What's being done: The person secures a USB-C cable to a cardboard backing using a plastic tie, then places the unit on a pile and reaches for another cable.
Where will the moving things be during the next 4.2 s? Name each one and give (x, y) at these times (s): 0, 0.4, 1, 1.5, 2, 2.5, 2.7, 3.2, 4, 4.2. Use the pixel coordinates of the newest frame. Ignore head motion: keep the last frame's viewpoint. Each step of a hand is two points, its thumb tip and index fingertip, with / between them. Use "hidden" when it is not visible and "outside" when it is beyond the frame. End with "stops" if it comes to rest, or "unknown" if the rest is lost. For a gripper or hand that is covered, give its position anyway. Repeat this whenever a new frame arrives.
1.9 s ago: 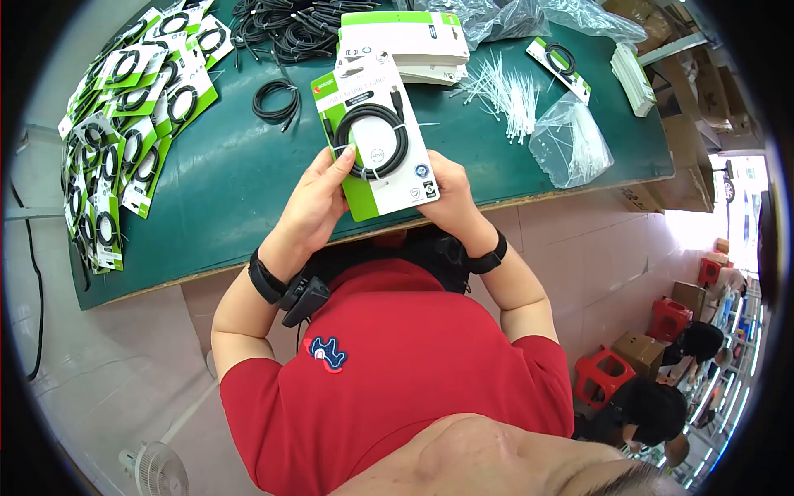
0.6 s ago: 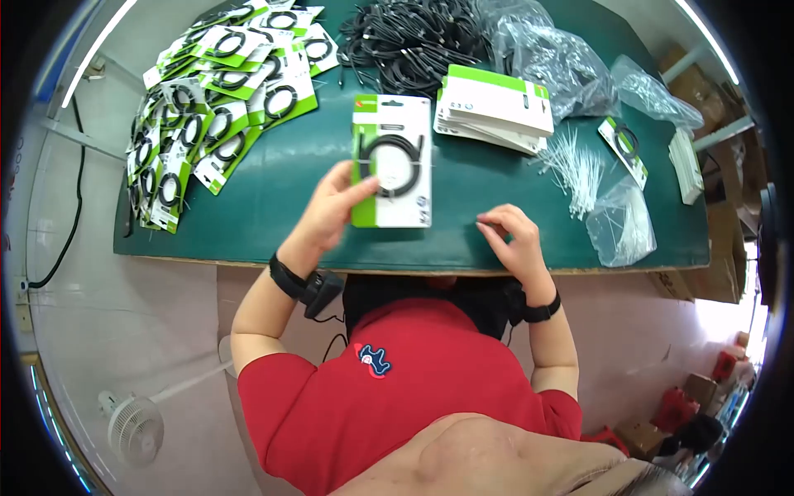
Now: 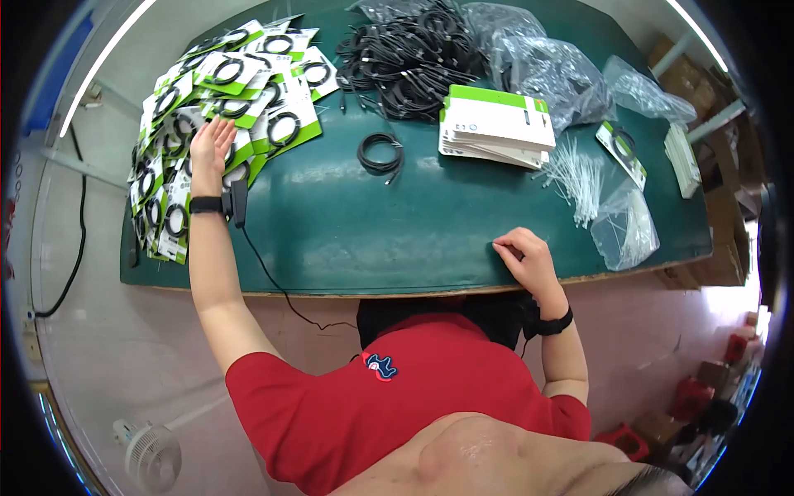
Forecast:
coiled black USB-C cable: (380, 153) (380, 153) (380, 153) (392, 163) (435, 209) (492, 197) (464, 198) (494, 232) stops
left hand: (216, 116)/(216, 117) (430, 130)/(434, 106) (422, 100)/(426, 86) (372, 151)/(364, 143) (419, 192)/(421, 179) (478, 221)/(458, 168) (439, 193)/(430, 152) (453, 245)/(467, 202) (458, 202)/(477, 191) (464, 203)/(481, 192)
right hand: (499, 245)/(500, 243) (503, 251)/(504, 249) (558, 238)/(560, 236) (535, 249)/(537, 249) (509, 250)/(511, 247) (483, 224)/(488, 202) (480, 240)/(484, 221) (512, 229)/(488, 226) (494, 218)/(506, 190) (491, 213)/(504, 186)

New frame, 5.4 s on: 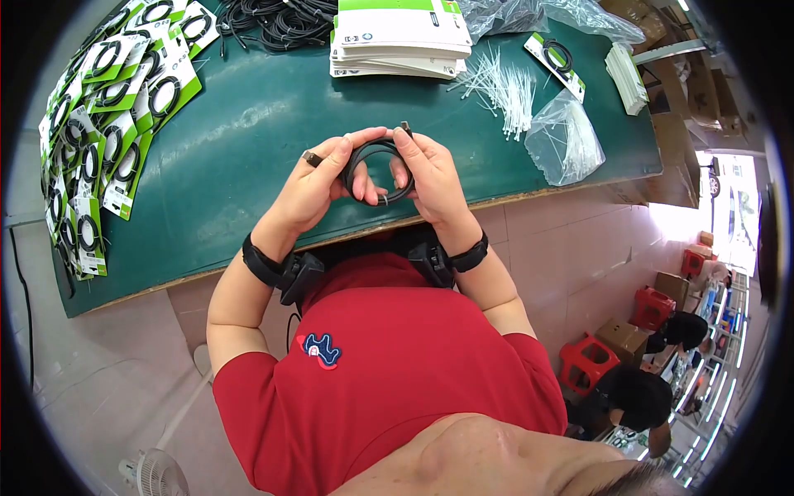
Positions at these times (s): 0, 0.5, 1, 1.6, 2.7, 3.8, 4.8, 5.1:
coiled black USB-C cable: (377, 171) (379, 174) (377, 177) (381, 174) (372, 169) (380, 184) (525, 97) (408, 135)
green and white cardboard backing card: (402, 22) (402, 22) (402, 22) (402, 22) (402, 22) (402, 22) (405, 46) (391, 176)
left hand: (343, 134)/(381, 131) (359, 138)/(384, 136) (380, 160)/(385, 139) (373, 149)/(385, 133) (356, 123)/(370, 129) (390, 138)/(394, 153) (380, 74)/(401, 55) (379, 202)/(391, 187)
right hand: (400, 133)/(377, 137) (383, 162)/(382, 143) (389, 158)/(387, 145) (395, 135)/(391, 166) (414, 123)/(376, 161) (422, 212)/(403, 200) (518, 128)/(526, 111) (426, 164)/(418, 146)

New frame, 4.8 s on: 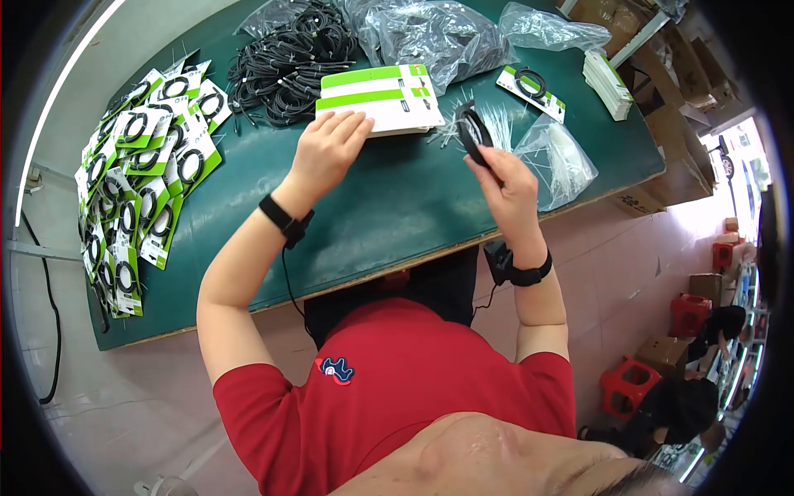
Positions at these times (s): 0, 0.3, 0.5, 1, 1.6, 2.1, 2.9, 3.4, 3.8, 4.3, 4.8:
coiled black USB-C cable: (474, 134) (384, 189) (370, 234) (372, 235) (375, 236) (375, 235) (379, 208) hidden hidden hidden hidden
green and white cardboard backing card: (378, 110) (379, 225) (382, 235) (382, 240) (391, 239) (392, 238) (392, 220) (397, 263) (395, 267) (393, 272) (391, 287)
white plastic zip tie: hidden hidden hidden hidden hidden (481, 149) (505, 142) (430, 205) (400, 218) (396, 223) (382, 253)
left hand: (355, 141)/(369, 121) (366, 248)/(374, 234) (368, 266)/(372, 258) (368, 271)/(379, 257) (372, 269)/(381, 257) (371, 269)/(382, 255) (362, 226)/(367, 212) (377, 246)/(380, 240) unknown
right hand: (475, 164)/(477, 147) (403, 211)/(392, 197) (387, 257)/(376, 248) (395, 256)/(392, 251) (480, 172)/(474, 169) (488, 155)/(487, 154) (506, 140)/(510, 135) (424, 205)/(434, 199) (404, 211)/(414, 205) (399, 219)/(405, 210) (387, 247)/(387, 237)

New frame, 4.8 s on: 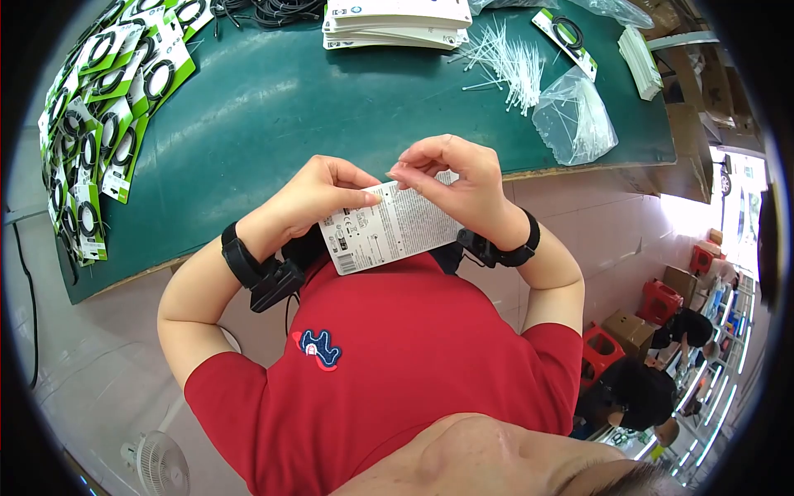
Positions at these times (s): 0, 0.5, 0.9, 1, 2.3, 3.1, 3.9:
white plastic zip tie: (392, 182) (381, 206) (387, 216) (387, 216) (397, 208) (394, 215) hidden
left hand: (377, 201)/(380, 193) (379, 207)/(381, 202) (387, 219)/(383, 208) (389, 222)/(384, 209) (395, 217)/(386, 211) (390, 223)/(382, 212) (384, 253)/(395, 248)
right hand: (399, 176)/(401, 163) (393, 219)/(392, 209) (400, 216)/(400, 210) (399, 216)/(400, 209) (408, 212)/(405, 201) (451, 189)/(442, 181) (414, 235)/(415, 228)

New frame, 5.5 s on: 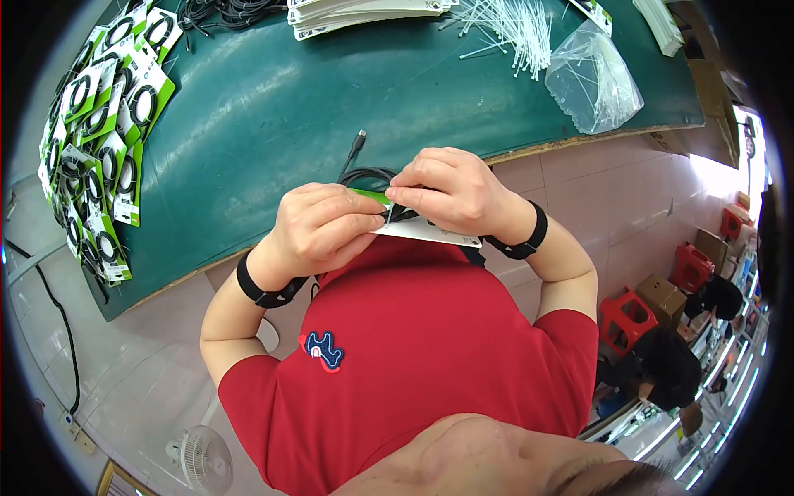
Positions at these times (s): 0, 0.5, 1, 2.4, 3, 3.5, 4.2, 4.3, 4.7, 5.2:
coiled black USB-C cable: (372, 190) (369, 182) (373, 176) (342, 143) (350, 140) (367, 150) (367, 149) (368, 149) (369, 154) (371, 160)
green and white cardboard backing card: (404, 221) (401, 226) (393, 202) (381, 150) (381, 140) (381, 150) (380, 147) (380, 147) (380, 153) (383, 158)
white plastic zip tie: (391, 210) (386, 228) (383, 210) (369, 182) (377, 166) (401, 203) (405, 193) (405, 194) (404, 198) (400, 208)
left hand: (368, 224)/(373, 220) (369, 223)/(372, 217) (373, 200)/(372, 193) (343, 174)/(337, 168) (362, 191)/(367, 181) (371, 184)/(368, 170) (358, 156)/(349, 137) (353, 149)/(346, 132) (348, 149)/(343, 131) (354, 146)/(349, 126)
right hand: (409, 200)/(399, 193) (407, 216)/(396, 207) (416, 222)/(400, 204) (377, 194)/(362, 186) (435, 144)/(421, 133) (386, 143)/(387, 122) (380, 127)/(379, 115) (377, 127)/(375, 115) (375, 130)/(377, 121) (380, 139)/(376, 120)

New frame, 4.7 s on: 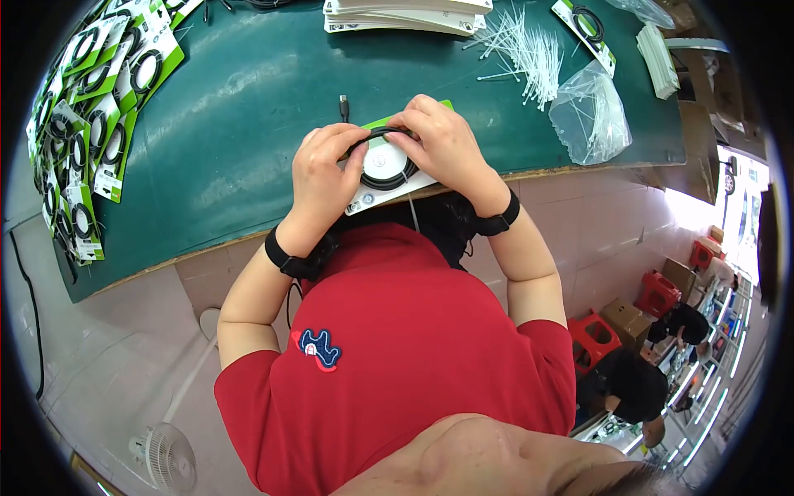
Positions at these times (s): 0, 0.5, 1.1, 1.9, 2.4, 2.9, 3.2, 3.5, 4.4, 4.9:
coiled black USB-C cable: (383, 159) (384, 164) (384, 165) (385, 215) (382, 208) (382, 181) (383, 176) (379, 194) (387, 199) (386, 199)
green and white cardboard backing card: (395, 159) (397, 165) (397, 166) (401, 216) (400, 206) (399, 173) (398, 171) (394, 174) (397, 182) (396, 181)
white plastic zip tie: (412, 206) (406, 215) (405, 215) (395, 241) (389, 234) hidden hidden hidden hidden hidden
white plastic zip tie: hidden hidden hidden hidden hidden hidden (510, 68) (488, 103) (381, 148) (380, 142)
left hand: (363, 151)/(362, 132) (369, 148)/(369, 127) (368, 147)/(368, 132) (373, 196)/(378, 183) (364, 195)/(375, 177) (350, 180)/(371, 165) (348, 179)/(364, 167) (352, 191)/(362, 183) (351, 210)/(360, 198) (350, 203)/(360, 199)
right hand: (393, 136)/(396, 127) (395, 145)/(395, 126) (397, 145)/(390, 130) (463, 200)/(465, 189) (449, 197)/(441, 200) (510, 76)/(505, 70) (511, 71)/(510, 66) (502, 92)/(503, 94) (381, 112)/(399, 118) (377, 111)/(393, 117)

